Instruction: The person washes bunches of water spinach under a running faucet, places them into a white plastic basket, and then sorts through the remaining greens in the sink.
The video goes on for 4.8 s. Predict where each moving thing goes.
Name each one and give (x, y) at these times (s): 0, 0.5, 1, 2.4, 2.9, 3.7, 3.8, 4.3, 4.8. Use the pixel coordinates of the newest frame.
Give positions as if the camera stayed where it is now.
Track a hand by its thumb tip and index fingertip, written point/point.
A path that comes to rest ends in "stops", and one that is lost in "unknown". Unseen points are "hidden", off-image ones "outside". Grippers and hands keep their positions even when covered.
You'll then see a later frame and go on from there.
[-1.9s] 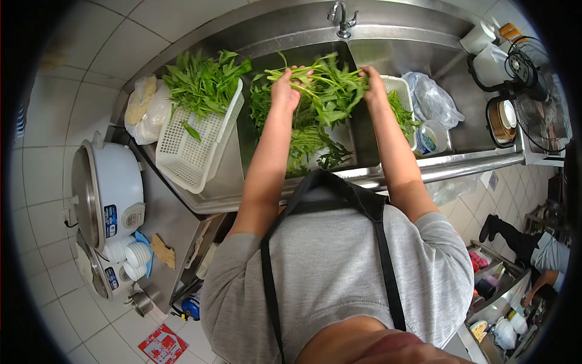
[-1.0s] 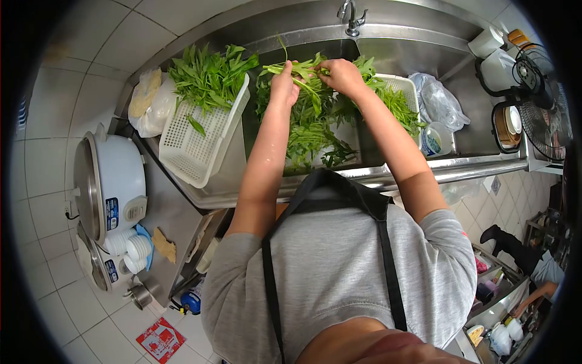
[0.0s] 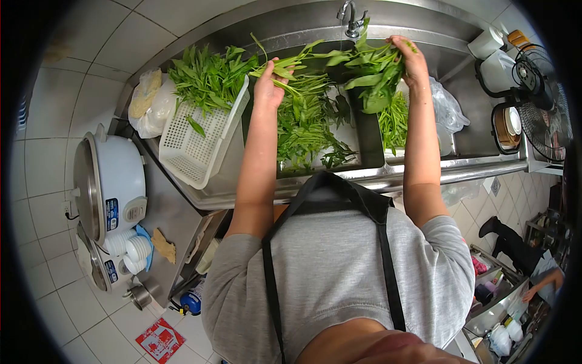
bunch of water spinach: (371, 68) (364, 87) (341, 92) (403, 86) (430, 87) (407, 24) (406, 25) (374, 53) (329, 71)
left hand: (270, 59)/(278, 57) (270, 60)/(280, 58) (261, 60)/(272, 61) (396, 78)/(394, 64) (433, 65)/(424, 59) (355, 39)/(355, 42) (344, 32)/(347, 35) (331, 19)/(344, 35) (329, 41)/(329, 47)
right hand: (395, 38)/(391, 37) (340, 70)/(339, 64) (328, 83)/(327, 77) (397, 74)/(394, 68) (441, 60)/(438, 59) (370, 13)/(365, 10) (369, 13)/(366, 13) (358, 31)/(356, 25) (314, 25)/(307, 37)

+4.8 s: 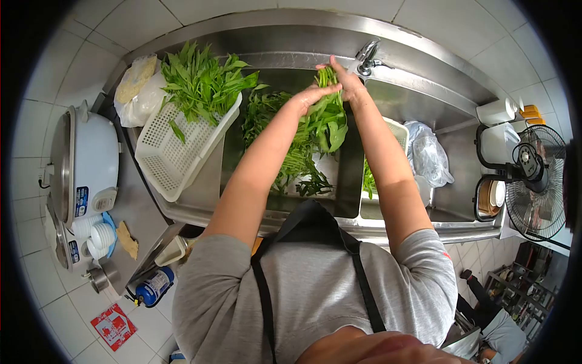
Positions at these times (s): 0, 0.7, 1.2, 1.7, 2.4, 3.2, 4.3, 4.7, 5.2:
bunch of water spinach: (329, 111) (336, 114) (324, 112) (313, 112) (329, 110) (324, 113) (299, 102) (301, 111) (318, 102)
left hand: (340, 82)/(338, 84) (346, 99)/(343, 92) (325, 90)/(325, 91) (318, 96)/(317, 93) (332, 92)/(329, 90) (328, 99)/(327, 94) (278, 85)/(269, 95) (265, 103)/(260, 108) (295, 97)/(294, 95)
right hand: (330, 56)/(318, 67) (341, 86)/(344, 85) (339, 69)/(339, 70) (326, 73)/(326, 71) (333, 80)/(333, 82) (316, 91)/(319, 89) (337, 74)/(340, 74) (344, 73)/(348, 74) (337, 62)/(333, 65)

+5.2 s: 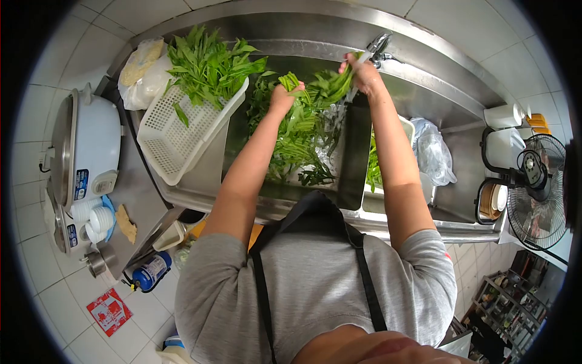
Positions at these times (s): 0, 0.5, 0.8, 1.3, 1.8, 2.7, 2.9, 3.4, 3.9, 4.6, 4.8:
bunch of water spinach: (326, 91) (341, 95) (342, 91) (347, 103) (353, 102) (348, 97) (356, 101) (354, 100) (354, 86) (351, 92) (354, 92)
left hand: (303, 85)/(302, 83) (331, 81)/(330, 79) (305, 87)/(303, 89) (349, 88)/(354, 86) (356, 91)/(357, 91) (327, 70)/(316, 73) (355, 87)/(355, 79) (357, 80)/(355, 83) (324, 84)/(327, 84) (335, 78)/(332, 74) (341, 82)/(335, 75)
right hand: (348, 52)/(343, 55) (350, 67)/(349, 64) (350, 63)/(349, 59) (343, 76)/(345, 74) (356, 64)/(361, 67) (347, 71)/(347, 69) (346, 72)/(350, 70) (352, 69)/(351, 66) (366, 59)/(366, 56) (356, 72)/(355, 65) (357, 69)/(356, 63)

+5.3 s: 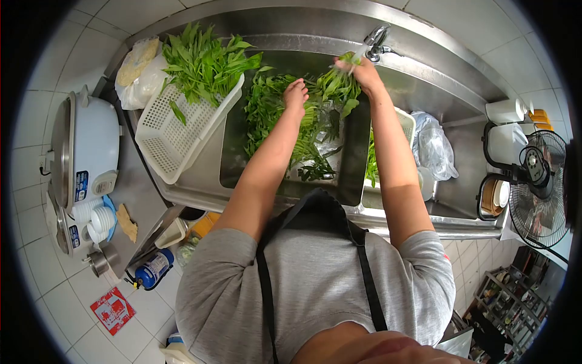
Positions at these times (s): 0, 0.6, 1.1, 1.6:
bunch of water spinach: (340, 85) (364, 80) (359, 87) (339, 94)
left hand: (301, 81)/(301, 78) (337, 62)/(357, 62) (352, 44)/(357, 52) (359, 84)/(352, 81)
right hand: (338, 61)/(338, 58) (385, 63)/(385, 59) (369, 64)/(366, 61) (339, 49)/(335, 57)

